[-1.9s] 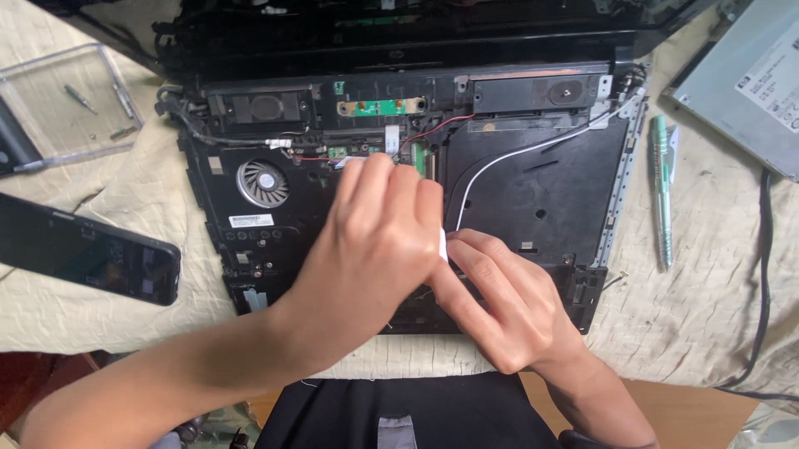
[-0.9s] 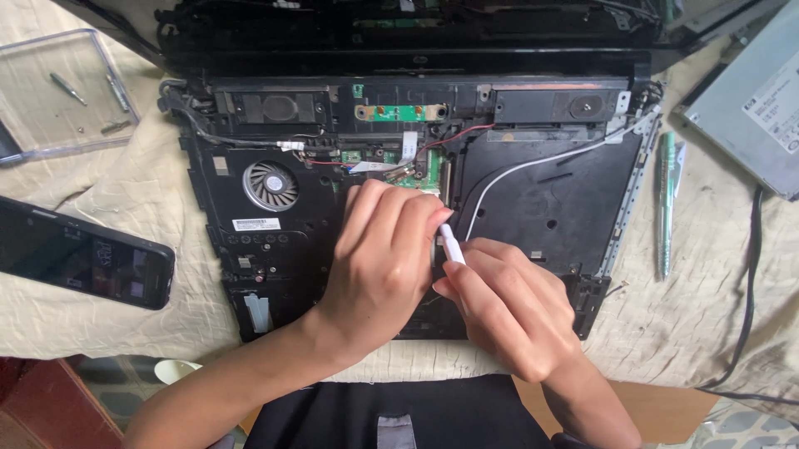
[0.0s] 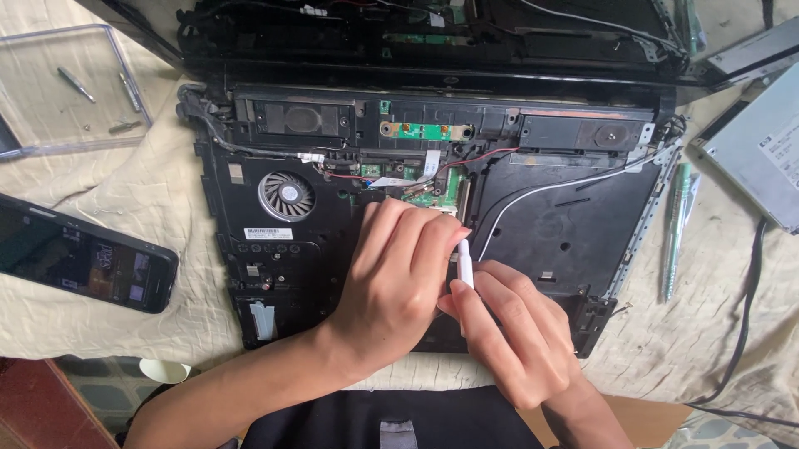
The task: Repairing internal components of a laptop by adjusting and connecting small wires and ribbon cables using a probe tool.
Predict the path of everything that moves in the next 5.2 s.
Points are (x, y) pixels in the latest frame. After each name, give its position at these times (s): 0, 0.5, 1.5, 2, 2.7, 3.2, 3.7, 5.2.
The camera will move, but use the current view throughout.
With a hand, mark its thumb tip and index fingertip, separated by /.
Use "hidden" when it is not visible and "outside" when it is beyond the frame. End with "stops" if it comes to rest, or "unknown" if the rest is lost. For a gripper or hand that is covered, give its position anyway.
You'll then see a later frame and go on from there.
white precision screwdriver: (466, 271) (470, 272) (476, 271) (469, 263) (474, 261) (485, 274) (484, 270) (470, 271)
right hand: (451, 297)/(464, 288) (455, 296)/(470, 288) (461, 301)/(479, 288) (456, 294)/(473, 276) (467, 292)/(479, 275) (477, 295)/(489, 277) (470, 290)/(492, 271) (457, 295)/(471, 282)

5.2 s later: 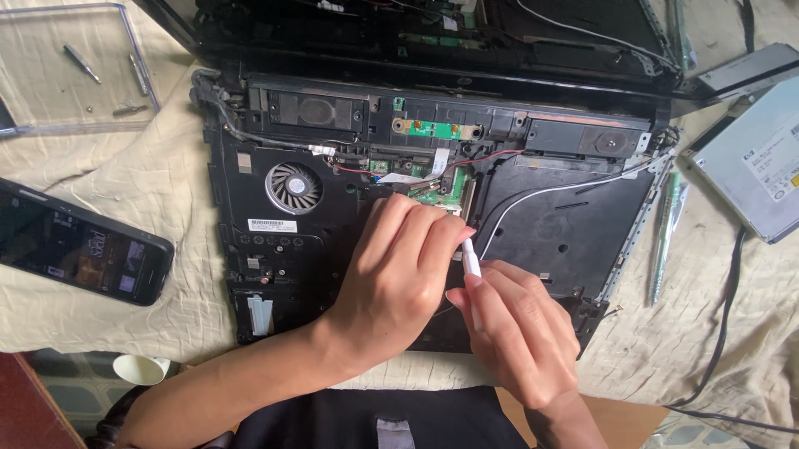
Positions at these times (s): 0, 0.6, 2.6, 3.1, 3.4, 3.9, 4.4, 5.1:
white precision screwdriver: (472, 267) (483, 284) (482, 279) (484, 278) (493, 287) (489, 283) (493, 285) (487, 279)
left hand: (462, 221)/(458, 238) (468, 225)/(459, 242) (469, 231)/(459, 247) (473, 234)/(460, 247) (476, 234)/(464, 250) (478, 239)/(465, 256) (478, 239)/(467, 257) (475, 235)/(467, 249)

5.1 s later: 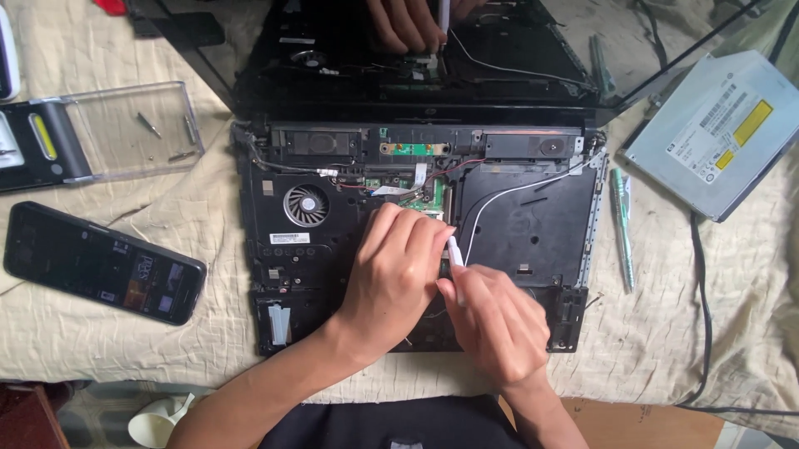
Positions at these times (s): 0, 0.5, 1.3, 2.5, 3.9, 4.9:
white precision screwdriver: (456, 258) (460, 272) (462, 272) (472, 269) (481, 282) (470, 269)
left hand: (444, 227)/(440, 240) (444, 224)/(438, 242) (449, 222)/(448, 230) (442, 215)/(444, 243) (420, 222)/(438, 253) (450, 218)/(447, 228)
right hand: (445, 284)/(458, 273) (446, 261)/(456, 255) (452, 257)/(459, 252) (487, 266)/(470, 257) (498, 268)/(475, 261) (459, 256)/(462, 249)

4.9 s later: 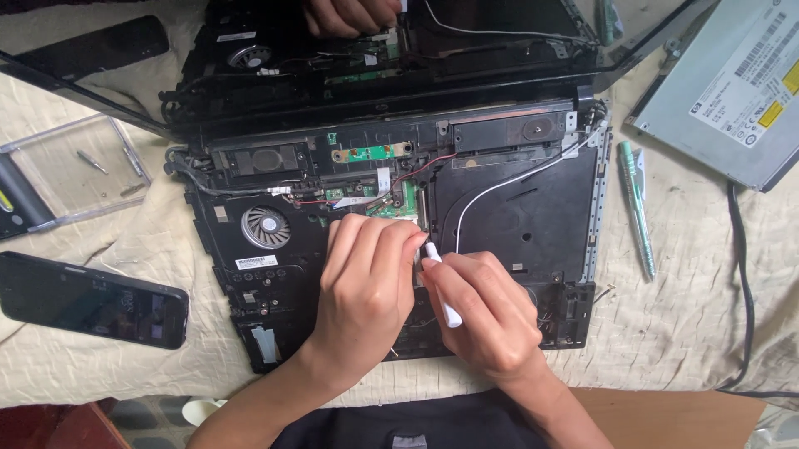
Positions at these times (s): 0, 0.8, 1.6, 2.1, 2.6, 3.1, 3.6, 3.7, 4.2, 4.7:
white precision screwdriver: (442, 287) (435, 286) (535, 283) (473, 380) outside (449, 270) (354, 185) (363, 198) (378, 211) (393, 225)
left hand: (415, 231)/(415, 240) (411, 233)/(414, 240) (412, 233)/(414, 243) (407, 237)/(405, 259) (403, 236)/(401, 268) (380, 249)/(397, 271) (375, 259)/(390, 266) (373, 260)/(391, 270) (361, 271)/(367, 286) (271, 260)/(275, 260)
right hand: (429, 272)/(432, 264) (433, 273)/(429, 266) (558, 294)/(521, 271) outside outside (400, 254)/(406, 265) (362, 184)/(334, 188) (370, 181)/(342, 199) (393, 200)/(383, 216) (404, 188)/(408, 184)

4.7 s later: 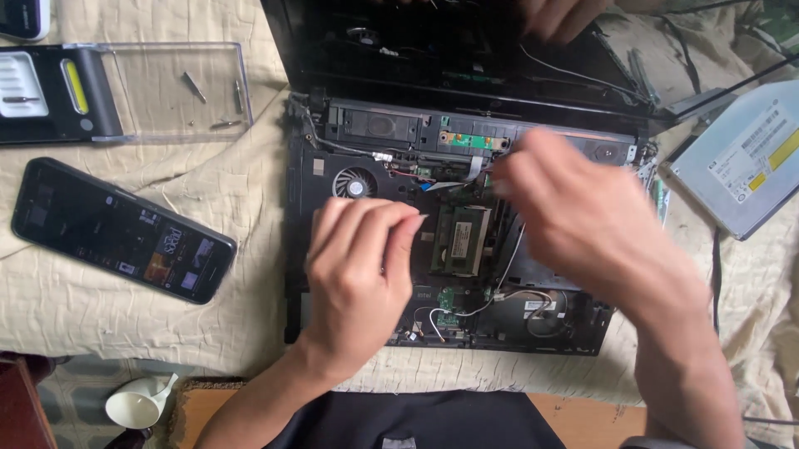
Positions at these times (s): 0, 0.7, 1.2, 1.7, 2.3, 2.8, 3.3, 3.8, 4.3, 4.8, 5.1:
white precision screwdriver: (500, 211) (534, 231) (491, 238) (501, 247) (550, 272) (590, 242) (591, 251) (613, 255) (646, 256) (617, 264) (629, 266)
small metal screwdriver bit: hidden hidden hidden hidden (485, 200) (479, 215) (508, 233) (529, 242) (531, 240) stops
left hand: (415, 215)/(409, 218) (511, 205)/(505, 207) (481, 188)/(472, 201) (490, 196)/(480, 211) (491, 194)/(489, 203) (478, 217)/(471, 215) (510, 234)/(505, 231) (539, 259)/(539, 245) (522, 262)/(540, 253) (532, 255)/(538, 245) (536, 249)/(541, 240)
right hand: (515, 181)/(517, 179) (506, 231)/(511, 234) (471, 237)/(469, 238) (479, 233)/(481, 235) (524, 262)/(489, 242) (609, 240)/(565, 226) (578, 246)/(566, 239) (601, 256)/(583, 240) (635, 250)/(615, 243) (609, 272)/(591, 239) (621, 270)/(600, 244)

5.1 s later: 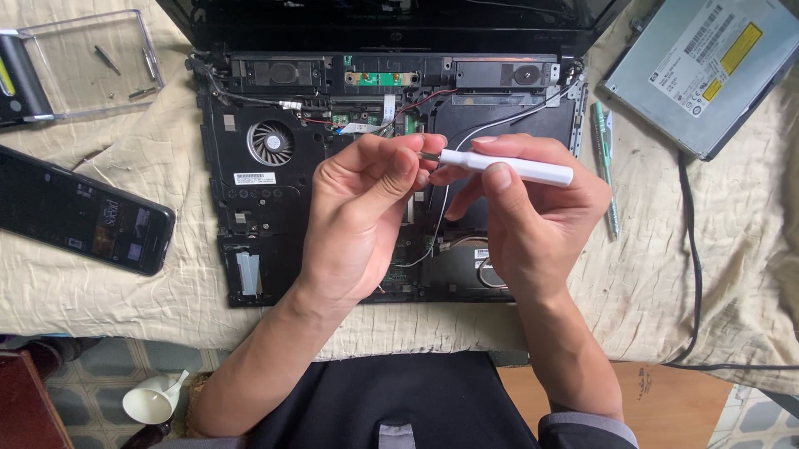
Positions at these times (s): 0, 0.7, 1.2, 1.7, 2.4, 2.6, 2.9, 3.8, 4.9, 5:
white precision screwdriver: (508, 167) (530, 171) (514, 176) (520, 170) (479, 160) (466, 174) (457, 173) (445, 174) (421, 194) (420, 193)
small metal screwdriver bit: (429, 157) (448, 187) (440, 192) (448, 176) (431, 163) (420, 163) (417, 165) hidden hidden hidden
left hand: (409, 161)/(417, 152) (401, 146)/(388, 143) (367, 133)/(362, 147) (374, 147)/(381, 148) (402, 153)/(403, 151) (410, 158)/(403, 151) (408, 155)/(403, 151) (410, 156)/(402, 158) (402, 149)/(396, 158) (401, 149)/(396, 158)
right hand: (494, 169)/(483, 150) (519, 164)/(497, 168) (487, 169)/(481, 173) (492, 162)/(486, 166) (454, 152)/(458, 163) (445, 169)/(460, 166) (448, 172)/(456, 164) (434, 168)/(446, 166) (415, 200)/(418, 185) (412, 203)/(417, 187)

